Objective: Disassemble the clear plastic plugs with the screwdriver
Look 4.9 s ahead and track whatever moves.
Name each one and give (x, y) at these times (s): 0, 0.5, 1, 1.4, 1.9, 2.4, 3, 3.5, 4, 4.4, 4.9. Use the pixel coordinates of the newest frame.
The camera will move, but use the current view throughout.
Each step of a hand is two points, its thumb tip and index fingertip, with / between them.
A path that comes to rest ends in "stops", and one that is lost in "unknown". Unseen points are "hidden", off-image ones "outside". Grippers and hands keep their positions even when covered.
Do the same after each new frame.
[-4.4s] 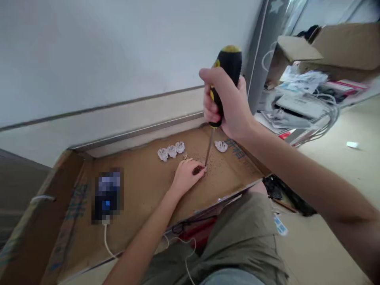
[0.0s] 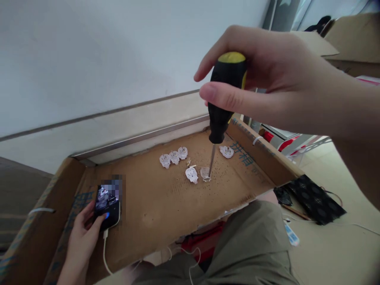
right hand: (203, 96)/(202, 87) (206, 110)/(198, 94) unknown

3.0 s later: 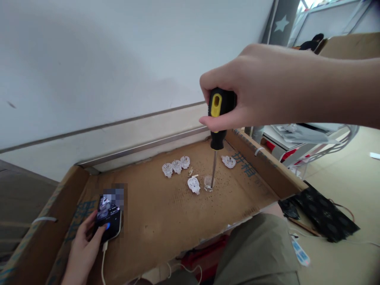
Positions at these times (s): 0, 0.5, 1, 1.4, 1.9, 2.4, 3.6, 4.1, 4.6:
black and yellow screwdriver: (218, 134) (221, 136) (220, 136) (219, 140) (221, 143) (219, 142) (217, 139) (222, 137) (220, 135)
right hand: (204, 121)/(221, 107) (223, 129)/(209, 120) (223, 129)/(212, 126) (222, 134)/(210, 130) (225, 138)/(212, 135) (231, 139)/(216, 138) (211, 132)/(207, 119) (214, 133)/(205, 110) (212, 127)/(205, 109)

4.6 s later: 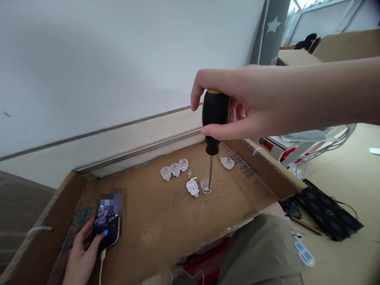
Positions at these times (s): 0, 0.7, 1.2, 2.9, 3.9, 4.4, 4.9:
black and yellow screwdriver: (213, 139) (210, 140) (218, 141) (251, 174) (261, 178) (272, 181) (278, 180)
clear plastic plug cover: (205, 185) (205, 185) (205, 185) (205, 185) (204, 200) stops
left hand: (105, 228)/(95, 219) (104, 228)/(96, 219) (104, 228)/(95, 220) (197, 202)/(196, 191) (209, 194)/(209, 192) stops
right hand: (206, 132)/(198, 114) (209, 140)/(200, 122) (215, 148)/(211, 118) (257, 192)/(261, 179) unknown

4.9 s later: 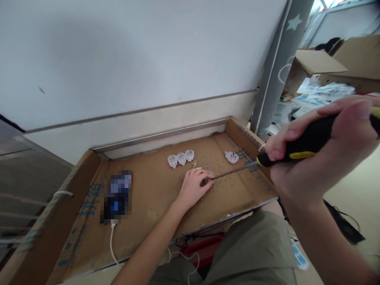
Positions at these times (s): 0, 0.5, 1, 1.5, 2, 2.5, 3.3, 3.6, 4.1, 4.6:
black and yellow screwdriver: (282, 153) (279, 148) (276, 147) (273, 134) (251, 130) (241, 127) (227, 125) (223, 126) (295, 115) (228, 177)
left hand: (212, 183)/(212, 180) (213, 182)/(213, 180) (212, 182)/(213, 180) (212, 182)/(212, 180) (213, 182)/(212, 180) (212, 182)/(211, 181) (212, 182)/(210, 181) (212, 182)/(210, 182) (212, 182)/(212, 181) (204, 173)/(204, 170)
right hand: (352, 97)/(322, 117) (344, 97)/(328, 111) (331, 91)/(327, 109) (310, 78)/(308, 94) (240, 104)/(247, 84) (217, 109)/(253, 102) (212, 121)/(221, 103) (214, 130)/(205, 102) (285, 122)/(295, 90) (238, 190)/(235, 182)

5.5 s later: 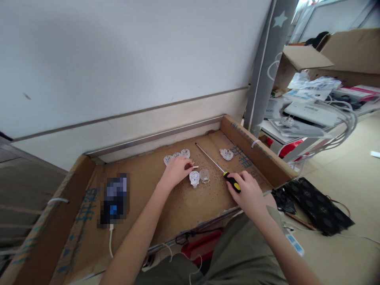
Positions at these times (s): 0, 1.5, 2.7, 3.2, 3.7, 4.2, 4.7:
black and yellow screwdriver: (223, 172) (232, 171) stops
clear plastic plug cover: (205, 176) (193, 163) (190, 164) (190, 164) (190, 164) (205, 154) (204, 158)
left hand: (193, 167)/(192, 170) (184, 163)/(185, 162) (110, 193)/(104, 188) (111, 192)/(105, 187) (123, 177)/(114, 169) (193, 169)/(194, 164) (191, 166)/(190, 165)
right hand: (231, 182)/(230, 178) (188, 167)/(189, 156) (189, 161)/(190, 159) (189, 160)/(189, 159) (189, 161)/(189, 158) (205, 152)/(206, 149) (204, 153)/(207, 152)

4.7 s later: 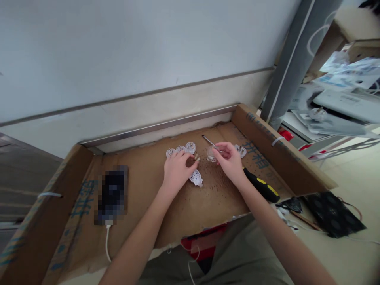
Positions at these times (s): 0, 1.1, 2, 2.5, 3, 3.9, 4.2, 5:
clear plastic plug cover: (212, 154) (205, 159) (205, 160) (207, 158) (207, 159) (205, 157) (203, 162) (212, 152)
left hand: (196, 162)/(194, 161) (198, 162)/(202, 154) (192, 164)/(192, 144) (116, 211)/(96, 197) (99, 202)/(90, 190) (106, 192)/(89, 180) (195, 164)/(196, 156) (190, 165)/(191, 161)
right hand: (212, 150)/(215, 147) (207, 155)/(205, 150) (207, 156)/(204, 150) (208, 153)/(206, 150) (208, 154)/(206, 150) (208, 155)/(206, 148) (206, 161)/(201, 153) (215, 147)/(214, 145)

